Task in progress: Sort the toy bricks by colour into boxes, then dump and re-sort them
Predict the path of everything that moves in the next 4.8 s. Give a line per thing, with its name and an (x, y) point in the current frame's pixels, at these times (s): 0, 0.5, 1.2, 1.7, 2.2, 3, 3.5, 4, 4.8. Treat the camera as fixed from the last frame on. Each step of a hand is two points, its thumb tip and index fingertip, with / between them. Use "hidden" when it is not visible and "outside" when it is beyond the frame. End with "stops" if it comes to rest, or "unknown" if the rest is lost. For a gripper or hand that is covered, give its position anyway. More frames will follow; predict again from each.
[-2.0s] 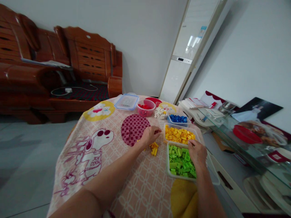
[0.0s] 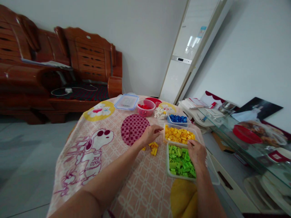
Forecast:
left hand: (159, 133)/(164, 130) (148, 140)/(150, 141) (161, 136)/(165, 134) (168, 140)/(173, 134) (155, 145)/(157, 144) (154, 142)/(155, 142) (155, 141)/(156, 139) (157, 135)/(162, 133) (167, 141)/(173, 135)

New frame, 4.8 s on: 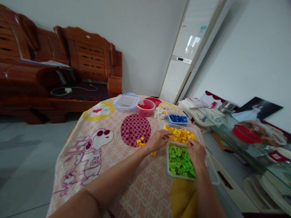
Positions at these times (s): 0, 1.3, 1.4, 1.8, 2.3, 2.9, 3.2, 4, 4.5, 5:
small yellow toy brick: hidden hidden hidden hidden hidden (158, 145) (158, 145) (160, 140) (165, 134) hidden
left hand: (167, 140)/(173, 135) (160, 143)/(160, 143) (160, 143)/(160, 143) (160, 141)/(161, 140) (167, 138)/(171, 135) (162, 135)/(167, 131) (155, 136)/(158, 134) (159, 141)/(160, 139) (166, 137)/(167, 133) (161, 135)/(164, 132)

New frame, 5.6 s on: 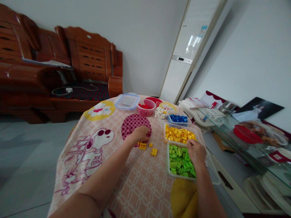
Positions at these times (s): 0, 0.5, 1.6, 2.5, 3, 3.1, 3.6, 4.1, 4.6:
small yellow toy brick: (146, 137) (149, 135) (167, 133) hidden hidden hidden hidden hidden hidden
tiny yellow toy brick: (151, 145) (151, 145) hidden (151, 145) (155, 140) (157, 138) hidden hidden hidden
left hand: (147, 139)/(148, 135) (147, 139)/(150, 139) (166, 137)/(170, 131) (148, 146)/(151, 143) (153, 140)/(156, 140) (154, 139)/(158, 138) (168, 138)/(171, 134) (166, 145)/(167, 143) (157, 157)/(158, 153)

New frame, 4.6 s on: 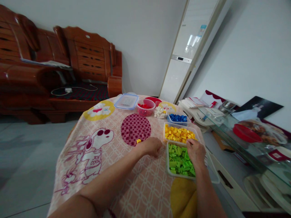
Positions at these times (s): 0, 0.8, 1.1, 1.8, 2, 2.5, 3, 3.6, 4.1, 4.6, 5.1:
yellow toy brick: (157, 147) (161, 140) (161, 134) hidden hidden hidden hidden hidden hidden hidden hidden
small yellow toy brick: (139, 141) (139, 141) (139, 141) (139, 141) (141, 141) (146, 141) (152, 141) (167, 136) hidden hidden hidden
left hand: (156, 157)/(158, 153) (160, 141)/(162, 143) (161, 137)/(162, 134) (164, 139)/(167, 134) (148, 143)/(149, 139) (143, 148)/(147, 146) (150, 141)/(152, 142) (169, 140)/(171, 138) (172, 140)/(175, 133) (145, 148)/(149, 143) (144, 146)/(148, 146)

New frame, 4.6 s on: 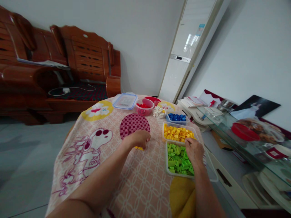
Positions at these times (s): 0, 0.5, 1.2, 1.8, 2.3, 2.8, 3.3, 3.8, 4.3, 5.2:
wide yellow toy brick: (140, 148) (140, 148) (150, 140) (161, 135) hidden hidden hidden hidden hidden hidden
small yellow toy brick: (136, 148) (136, 148) (136, 148) (136, 148) (136, 148) (136, 148) (136, 148) (150, 139) (170, 131) hidden
left hand: (144, 148)/(148, 143) (143, 146)/(147, 146) (149, 142)/(152, 141) (160, 138)/(163, 136) (170, 139)/(174, 131) (142, 136)/(141, 137) (137, 146)/(140, 143) (151, 137)/(152, 135) (170, 132)/(171, 127) (126, 105)/(127, 106)
right hand: (187, 141)/(185, 140) (187, 141)/(185, 141) (187, 141)/(185, 140) (187, 141)/(185, 141) (186, 141)/(184, 141) (186, 141)/(185, 140) (187, 141)/(184, 141) (186, 140)/(184, 141) (188, 140)/(186, 140) (202, 144)/(202, 142)

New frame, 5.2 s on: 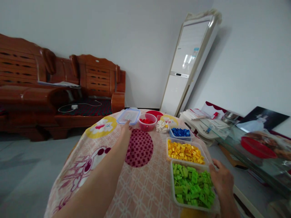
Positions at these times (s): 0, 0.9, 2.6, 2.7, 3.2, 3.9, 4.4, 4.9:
clear blue-rimmed lid with black calligraphy: (129, 116) (122, 122) hidden (95, 142) (147, 189) (186, 207) (177, 209) (173, 212)
clear blue-rimmed lid: hidden (122, 124) hidden (105, 143) (100, 148) stops
clear box of green bricks: (193, 186) (194, 186) (171, 196) (171, 195) (174, 214) stops
left hand: (130, 120)/(131, 121) (118, 129)/(118, 128) unknown
right hand: (211, 164)/(211, 160) (211, 166)/(211, 162) (199, 192)/(198, 184) (200, 193)/(198, 185) (208, 186)/(202, 171) (221, 199)/(217, 189) (207, 196)/(203, 184) (203, 195)/(201, 184)

